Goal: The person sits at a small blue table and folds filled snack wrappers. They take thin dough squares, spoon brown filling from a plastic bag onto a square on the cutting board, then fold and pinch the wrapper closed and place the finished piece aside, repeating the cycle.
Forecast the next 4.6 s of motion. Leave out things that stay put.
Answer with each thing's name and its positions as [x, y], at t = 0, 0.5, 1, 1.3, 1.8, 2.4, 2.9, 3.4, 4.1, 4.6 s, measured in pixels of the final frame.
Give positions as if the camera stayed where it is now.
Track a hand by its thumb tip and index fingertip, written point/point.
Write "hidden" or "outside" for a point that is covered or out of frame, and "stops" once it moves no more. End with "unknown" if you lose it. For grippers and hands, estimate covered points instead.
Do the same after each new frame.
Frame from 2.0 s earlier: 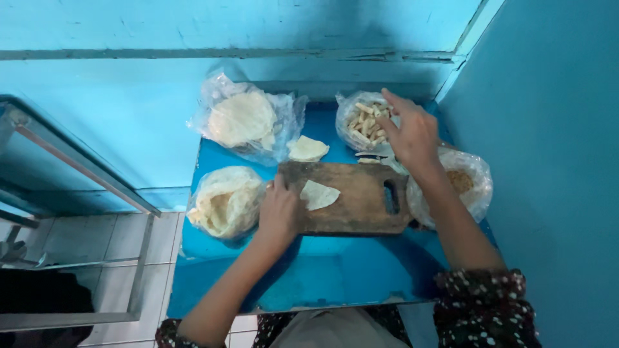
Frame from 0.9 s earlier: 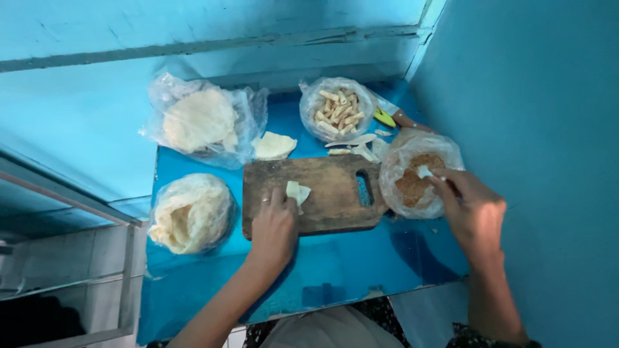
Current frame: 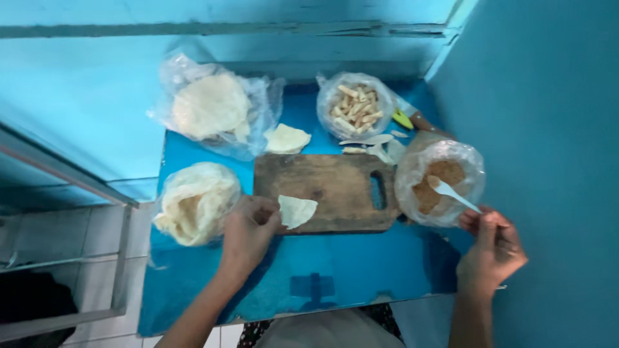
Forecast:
white plastic spoon: [453, 194] [333, 202] [300, 209] [303, 211] [302, 228] [313, 214] [428, 204] [431, 199] [352, 218] [290, 233]
thin dough wrapper piece: [296, 211] [277, 213] [267, 212] [268, 212] [273, 214] [276, 216] [283, 218] [285, 219] [280, 217] [273, 217]
left hand: [278, 214]/[275, 211] [255, 220]/[254, 209] [248, 222]/[246, 208] [245, 221]/[244, 208] [248, 223]/[248, 213] [252, 224]/[253, 216] [263, 223]/[260, 219] [265, 224]/[263, 218] [257, 223]/[256, 217] [251, 224]/[250, 216]
right hand: [490, 214]/[486, 212] [371, 199]/[360, 197] [328, 208]/[320, 201] [330, 213]/[324, 205] [331, 226]/[328, 219] [339, 217]/[335, 207] [440, 214]/[447, 205] [442, 206]/[446, 200] [376, 225]/[374, 219] [307, 259]/[297, 248]

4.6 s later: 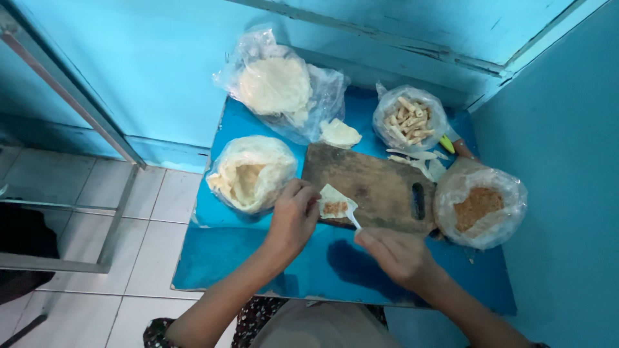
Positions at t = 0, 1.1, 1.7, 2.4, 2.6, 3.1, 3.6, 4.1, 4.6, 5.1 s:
white plastic spoon: [354, 220] [347, 215] [353, 209] [472, 214] stops
left hand: [314, 204]/[316, 196] [315, 204]/[317, 198] [314, 202]/[315, 194] [322, 203]/[326, 196] [310, 207]/[323, 192] [308, 204]/[321, 185] [328, 202]/[337, 188] [326, 208]/[326, 196] [318, 207]/[321, 202] [326, 199]/[323, 195]
right hand: [368, 248]/[364, 235] [368, 249]/[360, 235] [384, 212]/[375, 205] [483, 235]/[500, 211] [443, 224]/[451, 204] [357, 205]/[361, 196] [357, 202]/[359, 199] [349, 205]/[344, 200] [338, 223]/[342, 204] [339, 197]/[344, 186]

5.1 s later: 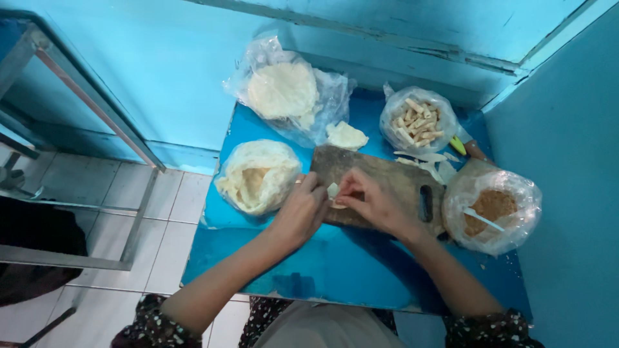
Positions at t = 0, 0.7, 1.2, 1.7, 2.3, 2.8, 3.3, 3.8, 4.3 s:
thin dough wrapper piece: [335, 195] [333, 181] [335, 181] [334, 181] [334, 177] [334, 173] [359, 185] [400, 211] [411, 243]
left hand: [327, 204]/[324, 200] [327, 192]/[327, 190] [330, 192]/[330, 187] [325, 187]/[328, 180] [321, 187]/[332, 160] [304, 187]/[325, 146] [355, 195]/[360, 176] [392, 221]/[398, 207] [408, 250]/[399, 238]
right hand: [339, 201]/[345, 190] [338, 200]/[339, 191] [339, 192]/[340, 184] [340, 185]/[342, 181] [339, 178]/[346, 171] [347, 178]/[340, 161] [362, 199]/[369, 181] [426, 215]/[431, 181] [423, 240]/[416, 213]

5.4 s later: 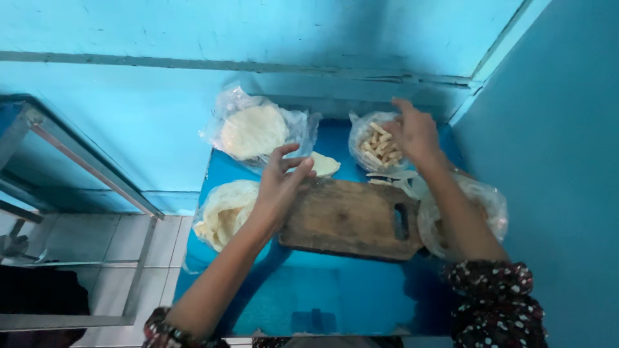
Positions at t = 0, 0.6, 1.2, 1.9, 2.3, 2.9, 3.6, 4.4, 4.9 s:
stack of cut dough wrappers: [325, 164] [321, 165] [381, 209] [244, 302] [432, 271] [332, 223] [368, 220] [336, 246] [327, 256]
left hand: [308, 162]/[298, 147] [285, 224]/[293, 203] [281, 258]/[284, 224] [215, 282]/[222, 259] [262, 287]/[265, 271] [301, 278]/[297, 254] [306, 281]/[300, 256] [315, 255]/[328, 251] [306, 255]/[318, 250]
right hand: [380, 121]/[391, 89] [309, 181]/[309, 161] [360, 223]/[365, 211] [252, 320]/[245, 307] [423, 289]/[425, 272] [331, 219]/[331, 208] [378, 228]/[381, 219] [355, 251]/[358, 218] [339, 234]/[334, 236]

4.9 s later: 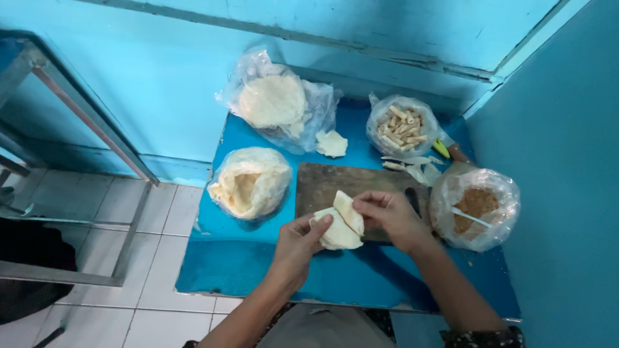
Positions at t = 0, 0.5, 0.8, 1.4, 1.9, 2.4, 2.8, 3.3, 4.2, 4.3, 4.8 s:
stack of cut dough wrappers: [336, 229] [327, 236] [327, 238] [303, 253] [320, 253] [305, 259] [306, 250] [307, 242] [271, 247] [271, 246] [255, 239]
thin dough wrapper piece: [349, 211] [328, 212] [331, 214] [327, 183] stops
thin dough wrapper piece: hidden hidden hidden [309, 232] [319, 223] [337, 177] [318, 201] [323, 199] stops
thin dough wrapper piece: hidden hidden hidden hidden hidden hidden hidden [310, 227] [316, 217] [315, 218] [330, 216]
left hand: [327, 220]/[336, 218] [325, 219]/[325, 210] [328, 223]/[327, 217] [297, 233]/[300, 229] [311, 232]/[318, 226] [295, 239]/[302, 228] [294, 243]/[298, 220] [305, 240]/[303, 210] [272, 250]/[264, 231] [275, 251]/[264, 233] [310, 232]/[311, 207]
right hand: [358, 204]/[351, 207] [338, 224]/[330, 213] [343, 226]/[343, 189] [338, 197]/[321, 173] [326, 244]/[326, 209] [345, 193]/[341, 179] [331, 215]/[321, 202] [324, 247]/[324, 230] [335, 223]/[324, 206] [331, 226]/[321, 210] [341, 222]/[333, 200]

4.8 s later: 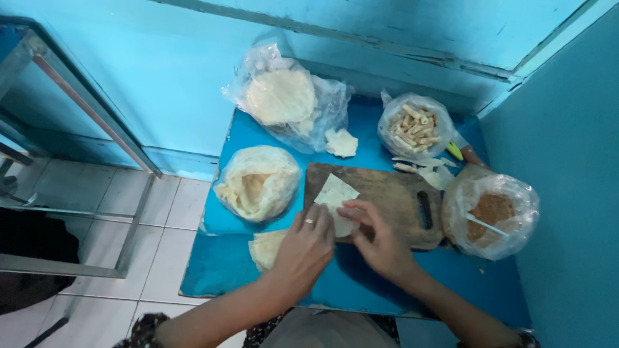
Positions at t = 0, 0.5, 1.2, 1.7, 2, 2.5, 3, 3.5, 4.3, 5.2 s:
white plastic spoon: [487, 226] [487, 226] [487, 226] [487, 226] [487, 226] [487, 226] [487, 226] [487, 226] [487, 226] [475, 221]
left hand: [321, 240]/[323, 213] [331, 240]/[330, 217] [333, 232]/[325, 210] [326, 227]/[319, 213] [312, 212]/[314, 194] [316, 213]/[316, 203] [312, 211]/[315, 199] [306, 217]/[313, 204] [314, 215]/[316, 207] [323, 221]/[325, 198]
right hand: [354, 231]/[346, 207] [264, 199]/[242, 194] [263, 181]/[254, 187] [266, 174]/[244, 182] [358, 186]/[340, 183] [351, 216]/[339, 194] [346, 197]/[327, 174] [345, 215]/[331, 217] [429, 236]/[409, 220] [487, 235]/[489, 223]

